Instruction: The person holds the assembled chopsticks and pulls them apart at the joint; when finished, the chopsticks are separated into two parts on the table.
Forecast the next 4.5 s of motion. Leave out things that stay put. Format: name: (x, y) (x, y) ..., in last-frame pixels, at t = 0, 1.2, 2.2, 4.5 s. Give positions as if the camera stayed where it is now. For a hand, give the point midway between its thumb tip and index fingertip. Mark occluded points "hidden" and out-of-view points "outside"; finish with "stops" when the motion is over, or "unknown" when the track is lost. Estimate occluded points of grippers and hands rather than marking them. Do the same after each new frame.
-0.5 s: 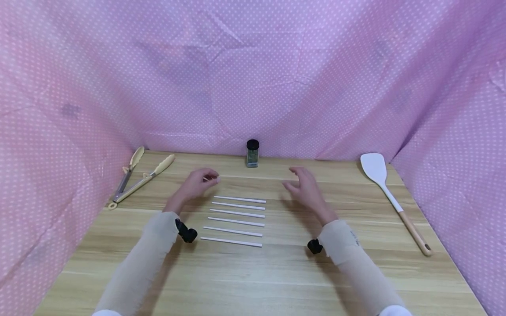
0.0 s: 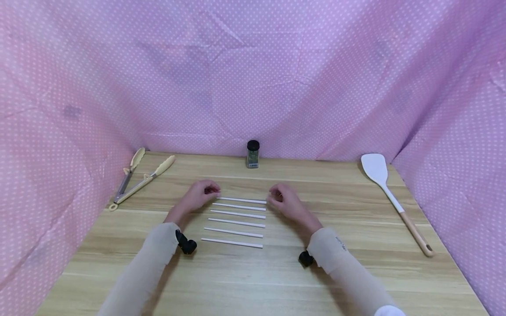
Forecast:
white chopstick tip half: (228, 198) (227, 195) (240, 188) (175, 168)
white chopstick handle half: (253, 201) (252, 198) (264, 188) (334, 180)
left hand: (217, 194) (219, 195) (237, 189) (176, 169)
right hand: (266, 197) (261, 200) (265, 189) (336, 182)

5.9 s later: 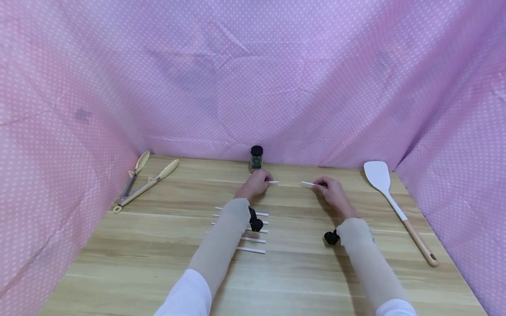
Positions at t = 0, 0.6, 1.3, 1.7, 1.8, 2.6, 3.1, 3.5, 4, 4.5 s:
white chopstick tip half: (270, 183) (277, 184) stops
left hand: (269, 184) (275, 185) (278, 185) (280, 184) (280, 185) (278, 184) (262, 195) (244, 200) (223, 206) (222, 211)
right hand: (313, 186) (307, 185) (307, 186) (307, 185) (307, 185) (299, 183) (281, 196) (269, 207) (264, 211) (260, 218)

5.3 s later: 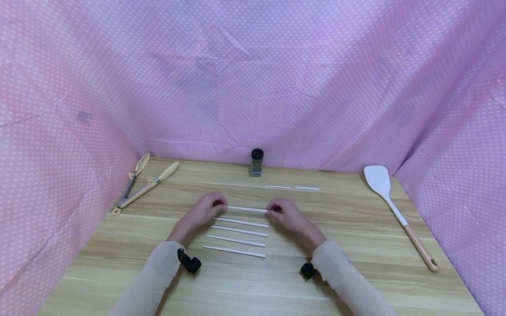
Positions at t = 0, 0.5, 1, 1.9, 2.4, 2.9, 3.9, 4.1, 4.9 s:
white chopstick tip half: (232, 207) (241, 203) (246, 202) (251, 201) (252, 199) (251, 197) (250, 197) (251, 196) (188, 182)
white chopstick handle half: (258, 210) (267, 205) (268, 203) (267, 203) (268, 201) (269, 199) (271, 198) (273, 198) (312, 193)
left hand: (224, 209) (237, 205) (245, 205) (252, 203) (251, 201) (250, 200) (249, 199) (249, 198) (190, 184)
right hand: (265, 215) (268, 208) (265, 206) (261, 204) (264, 202) (265, 201) stops

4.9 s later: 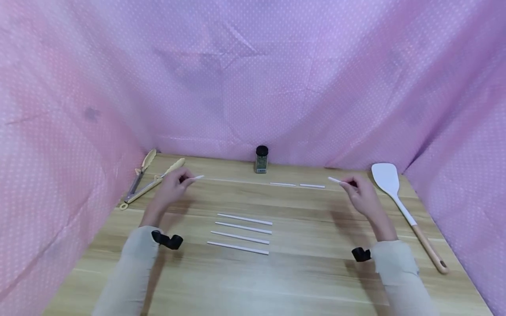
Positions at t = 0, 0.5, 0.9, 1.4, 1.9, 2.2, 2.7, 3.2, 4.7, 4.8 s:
white chopstick tip half: (193, 179) (217, 187) (254, 190) (276, 191) (281, 192) stops
white chopstick handle half: (318, 192) (342, 189) (329, 195) (317, 194) stops
left hand: (194, 182) (217, 189) (254, 193) (274, 192) (281, 194) (283, 192) (284, 191) (285, 188) (231, 212) (230, 213)

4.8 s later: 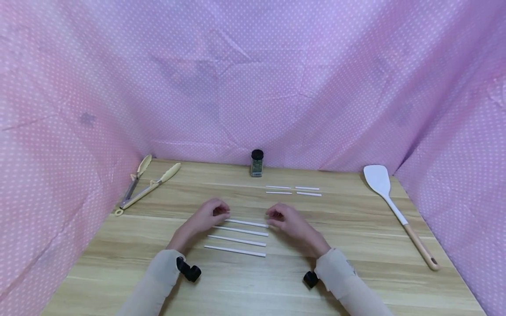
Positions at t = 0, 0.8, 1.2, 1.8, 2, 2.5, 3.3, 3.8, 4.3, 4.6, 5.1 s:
white chopstick tip half: (229, 220) (228, 221) (229, 219) (241, 208) (244, 208) (250, 209) (253, 206) (185, 185) (237, 194) (260, 198) (273, 202)
white chopstick handle half: (255, 224) (254, 224) (256, 222) (269, 211) (271, 211) (269, 212) (272, 209) (338, 201) (322, 203) (316, 202) (311, 202)
left hand: (227, 216) (223, 222) (224, 220) (240, 212) (243, 211) (251, 212) (254, 208) (190, 187) (237, 196) (259, 200) (273, 202)
right hand: (265, 221) (262, 229) (263, 227) (273, 214) (273, 213) (263, 214) (265, 211) (335, 202) (322, 203) (315, 203) (309, 203)

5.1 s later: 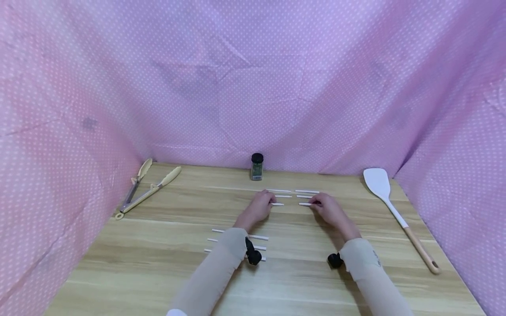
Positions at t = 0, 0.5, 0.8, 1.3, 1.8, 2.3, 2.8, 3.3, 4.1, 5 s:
white chopstick tip half: (222, 232) (222, 232) (222, 232) (222, 232) (222, 232) (222, 232) (222, 232) (222, 232) (224, 232) (241, 217)
white chopstick handle half: (255, 237) (255, 237) (255, 237) (255, 237) (255, 237) (255, 237) (255, 237) (255, 237) (249, 237) (267, 220)
left hand: (273, 205) (281, 204) (281, 203) (282, 204) (282, 204) (276, 205) (235, 218) (216, 231) (215, 233) (232, 218)
right hand: (309, 206) (310, 206) (308, 205) (309, 205) (308, 206) (295, 208) (277, 225) (265, 237) (263, 241) (277, 222)

